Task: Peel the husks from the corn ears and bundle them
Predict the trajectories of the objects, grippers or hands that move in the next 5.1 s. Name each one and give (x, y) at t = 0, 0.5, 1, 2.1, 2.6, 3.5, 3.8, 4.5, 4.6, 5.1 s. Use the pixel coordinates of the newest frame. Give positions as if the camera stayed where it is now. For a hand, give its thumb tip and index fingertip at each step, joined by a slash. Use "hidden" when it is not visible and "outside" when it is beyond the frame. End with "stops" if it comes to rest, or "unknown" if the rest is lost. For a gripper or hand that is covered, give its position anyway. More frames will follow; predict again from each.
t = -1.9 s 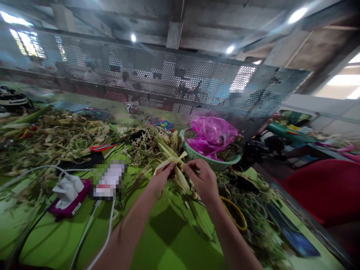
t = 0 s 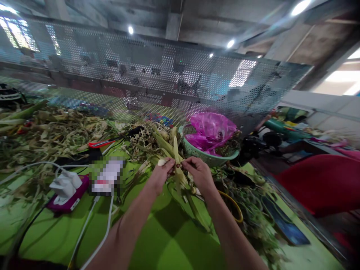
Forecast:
left hand: (176, 159)/(176, 167) (177, 170)/(177, 169) (176, 160)/(178, 160) (179, 162)/(177, 166) (183, 165)/(181, 167) (186, 176)/(186, 174) (189, 178)/(189, 178) (177, 161)/(179, 163) (177, 160)/(178, 164) (175, 163)/(177, 159)
right hand: (183, 162)/(183, 166) (175, 171)/(168, 170) (181, 163)/(182, 160) (180, 165)/(179, 167) (183, 161)/(185, 162) (180, 166)/(180, 167) (181, 165)/(181, 165) (178, 166)/(180, 169) (178, 166)/(181, 169) (180, 164)/(181, 167)

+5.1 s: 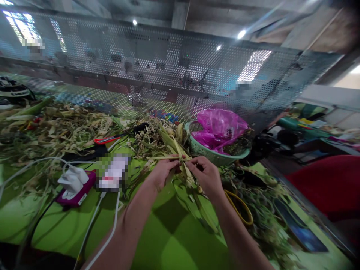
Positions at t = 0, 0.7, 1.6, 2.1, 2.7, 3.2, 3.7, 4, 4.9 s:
left hand: (182, 162)/(184, 158) (182, 160)/(185, 161) (188, 165)/(188, 168) (176, 158)/(176, 164) (177, 159)/(179, 162) (179, 159)/(179, 164) (189, 167)/(187, 166) (190, 173)/(188, 175) (183, 159)/(182, 166)
right hand: (188, 162)/(188, 165) (187, 169)/(185, 170) (187, 162)/(189, 164) (181, 167)/(184, 167) (184, 167)/(184, 168) (187, 163)/(187, 164) (188, 161)/(188, 162) (187, 162)/(189, 165) (184, 165)/(185, 166)

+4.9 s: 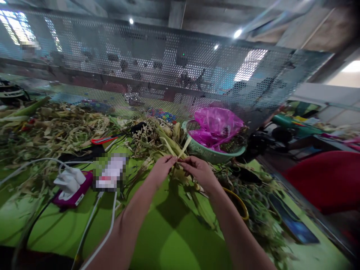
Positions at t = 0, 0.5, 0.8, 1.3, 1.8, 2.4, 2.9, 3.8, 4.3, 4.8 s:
braided corn husk strips: (178, 158) (181, 160) (183, 161) (180, 160) (183, 162) (173, 156) (169, 155) (180, 158) (173, 158) (182, 158)
left hand: (180, 157)/(180, 164) (182, 160)/(181, 167) (185, 164)/(183, 169) (182, 160)/(180, 164) (184, 167)/(183, 169) (174, 156)/(173, 157) (175, 158)/(172, 155) (184, 163)/(182, 164) (173, 162)/(174, 165) (183, 169)/(185, 168)
right hand: (181, 163)/(182, 164) (184, 161)/(182, 160) (187, 159)/(185, 160) (183, 162)/(184, 162) (184, 161)/(185, 160) (183, 162)/(181, 160) (170, 174)/(166, 176) (183, 160)/(186, 162) (181, 166)/(177, 163) (183, 160)/(184, 159)

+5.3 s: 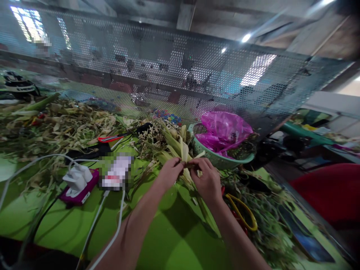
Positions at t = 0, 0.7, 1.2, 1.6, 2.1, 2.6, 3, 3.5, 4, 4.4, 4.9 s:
braided corn husk strips: (186, 161) (185, 159) (186, 165) (188, 163) (191, 165) (187, 165) (187, 166) (186, 168) (184, 168) stops
left hand: (185, 163)/(184, 169) (182, 163)/(183, 168) (184, 172)/(185, 175) unknown
right hand: (194, 168)/(190, 164) (190, 164)/(189, 161) (189, 167)/(188, 166) (190, 164)/(191, 166) (199, 159)/(196, 160) (190, 168)/(189, 168) (192, 168)/(192, 171) (190, 171)/(188, 173) (187, 172)/(184, 174) stops

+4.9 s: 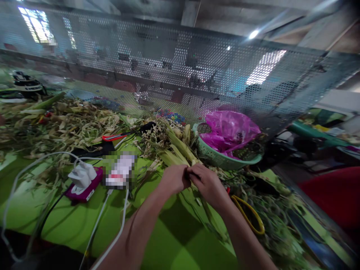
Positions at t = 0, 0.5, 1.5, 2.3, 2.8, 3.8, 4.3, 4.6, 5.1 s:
braided corn husk strips: (188, 170) (188, 168) (191, 163) (193, 162) (195, 160) (193, 160) (202, 168) (197, 167) (203, 170)
left hand: (187, 179)/(188, 178) (188, 178)/(189, 156) (188, 167)/(189, 167) (196, 165)/(186, 164) (191, 163)/(182, 162) (194, 163)/(195, 162) (203, 172)/(202, 178) unknown
right hand: (192, 174)/(186, 176) (193, 175)/(186, 171) (197, 167)/(193, 161) (203, 163)/(205, 157) (206, 162)/(209, 159) (203, 163)/(204, 160) (206, 161)/(206, 163) (202, 163)/(208, 152) (206, 161)/(205, 161)

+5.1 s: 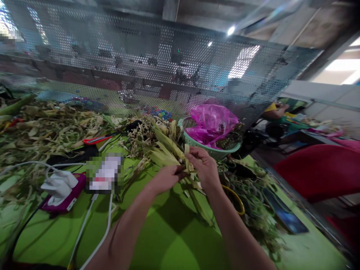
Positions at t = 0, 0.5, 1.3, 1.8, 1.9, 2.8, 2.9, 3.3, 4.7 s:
braided corn husk strips: (187, 164) (178, 155) (170, 153) (168, 153) (167, 152) (164, 151) (164, 150) (175, 156) (186, 160)
left hand: (188, 174)/(188, 177) (181, 159)/(178, 165) (176, 157)/(172, 155) (173, 155)/(170, 154) (172, 155)/(170, 154) (166, 149)/(167, 153) (165, 147)/(165, 151) (176, 154)/(177, 158) (188, 167)/(187, 172)
right hand: (189, 154)/(189, 154) (185, 157)/(186, 162) (173, 168)/(173, 167) (171, 166)/(169, 166) (173, 165)/(170, 166) (176, 167)/(180, 174) (177, 169)/(181, 175) (181, 157)/(179, 159) (189, 154)/(189, 156)

